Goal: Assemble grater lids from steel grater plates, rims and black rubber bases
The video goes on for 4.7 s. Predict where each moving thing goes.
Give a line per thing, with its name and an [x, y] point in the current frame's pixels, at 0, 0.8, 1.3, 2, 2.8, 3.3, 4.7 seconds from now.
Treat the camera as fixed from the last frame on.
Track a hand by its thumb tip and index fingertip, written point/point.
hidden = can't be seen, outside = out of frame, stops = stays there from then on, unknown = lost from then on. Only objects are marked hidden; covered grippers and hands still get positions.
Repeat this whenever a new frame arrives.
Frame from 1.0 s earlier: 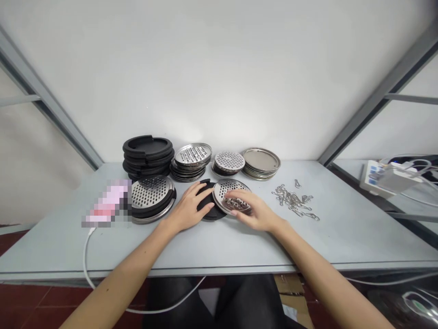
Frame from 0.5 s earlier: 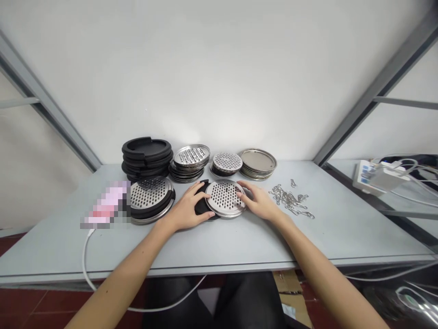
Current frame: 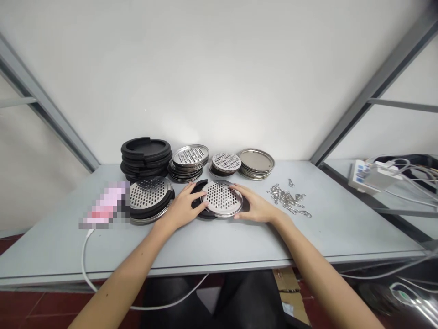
black rubber base: [208, 200] [211, 203] [216, 203] [213, 203] [218, 203] [218, 203] [219, 198]
left hand: [207, 204]/[206, 193] [211, 224]/[208, 195] [211, 223]/[209, 186] [211, 223]/[206, 182] [210, 219]/[206, 186] [210, 219]/[207, 185] [212, 209]/[211, 190]
right hand: [234, 219]/[229, 186] [233, 223]/[227, 187] [234, 223]/[229, 185] [231, 219]/[225, 187] [233, 220]/[229, 186] [233, 220]/[229, 185] [232, 208]/[227, 190]

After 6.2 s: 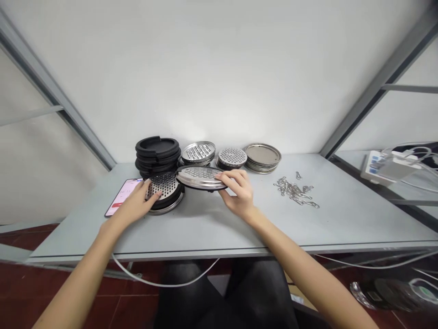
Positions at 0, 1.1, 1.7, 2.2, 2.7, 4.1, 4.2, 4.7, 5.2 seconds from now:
perforated steel grater lid: [201, 176] [156, 186] stops
black rubber base: [201, 182] [158, 189] stops
round rimmed steel tray: [262, 154] [262, 154] [262, 154] [262, 154] [262, 154] [275, 143] [283, 141] [229, 179] [225, 190]
right hand: [220, 183]/[214, 176] [163, 195]/[151, 193] [186, 193]/[182, 178] [239, 178]/[234, 179] [237, 183]/[232, 182] [293, 146]/[289, 146] [304, 143]/[297, 143] [252, 170]/[245, 171] [238, 199]/[236, 199]

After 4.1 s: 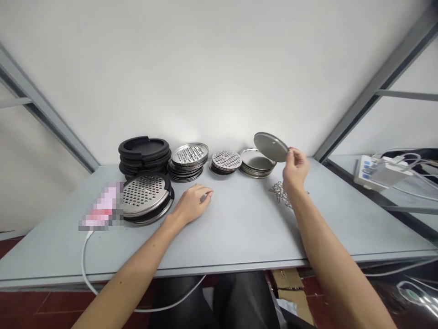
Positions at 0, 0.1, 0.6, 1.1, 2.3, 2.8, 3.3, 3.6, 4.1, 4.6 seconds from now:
round rimmed steel tray: [272, 147] [279, 146] [223, 186] [218, 199] [219, 203] [220, 203] stops
flat perforated steel grater plate: [227, 159] [227, 159] [227, 159] [227, 159] [227, 159] [226, 157] [228, 153] [236, 144] [223, 165] [219, 177]
left hand: [210, 194]/[214, 194] [210, 193]/[214, 192] [192, 178]/[205, 177] [220, 221]/[216, 186] [220, 226]/[216, 186] [221, 225]/[217, 186] [221, 224]/[217, 185] [222, 224]/[216, 184] [207, 186]/[203, 172] [200, 183]/[204, 180]
right hand: [290, 151]/[285, 151] [302, 149]/[294, 148] [247, 177]/[240, 178] [232, 209]/[230, 208] [236, 183]/[232, 169] [234, 183]/[234, 166] [235, 179]/[236, 160] [243, 172]/[246, 153] [245, 181]/[238, 169] [239, 187]/[232, 176]

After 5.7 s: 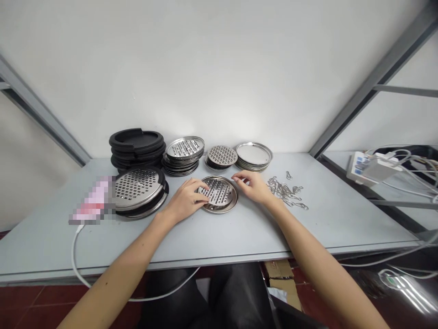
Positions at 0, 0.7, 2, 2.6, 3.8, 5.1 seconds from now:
left hand: [207, 201]/[210, 203] [200, 191]/[205, 196] [210, 213]/[201, 182] [211, 210]/[203, 185] [212, 210]/[202, 187] [207, 205]/[202, 184]
right hand: [235, 179]/[231, 180] [234, 181]/[230, 183] [227, 189]/[223, 183] [227, 184]/[226, 186] stops

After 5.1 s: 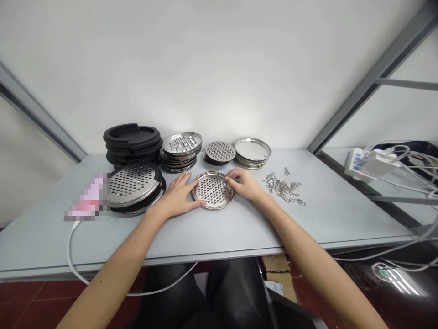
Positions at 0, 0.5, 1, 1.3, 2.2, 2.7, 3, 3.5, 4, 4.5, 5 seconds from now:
left hand: [204, 201]/[199, 181] [203, 194]/[201, 180] [208, 205]/[203, 191] [213, 212]/[210, 176] [213, 222]/[212, 180] [212, 220]/[211, 178] [213, 220]/[211, 179] [212, 220]/[210, 179] [212, 221]/[211, 178] [210, 217]/[210, 179] [205, 198]/[202, 174]
right hand: [225, 179]/[225, 183] [221, 185]/[221, 181] [221, 185]/[220, 181] [218, 191]/[215, 184] [214, 194]/[212, 180] [213, 194]/[212, 180] [213, 195]/[211, 180] [213, 194]/[211, 183] [212, 193]/[211, 183] [218, 185]/[214, 177] [220, 191]/[218, 177]

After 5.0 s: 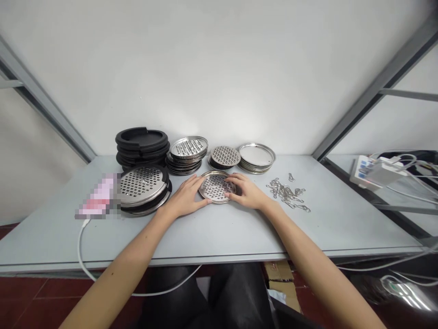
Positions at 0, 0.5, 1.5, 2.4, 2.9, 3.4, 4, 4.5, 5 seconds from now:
left hand: [210, 201]/[208, 178] [205, 191]/[204, 180] [208, 199]/[207, 185] [209, 197]/[208, 185] [213, 214]/[208, 183] stops
right hand: [225, 194]/[223, 181] [225, 192]/[223, 182] [229, 189]/[227, 191] [231, 190]/[228, 192] [231, 190]/[228, 192] [231, 190]/[228, 192] [231, 191]/[228, 192] [230, 189]/[228, 192] [231, 185]/[229, 185]

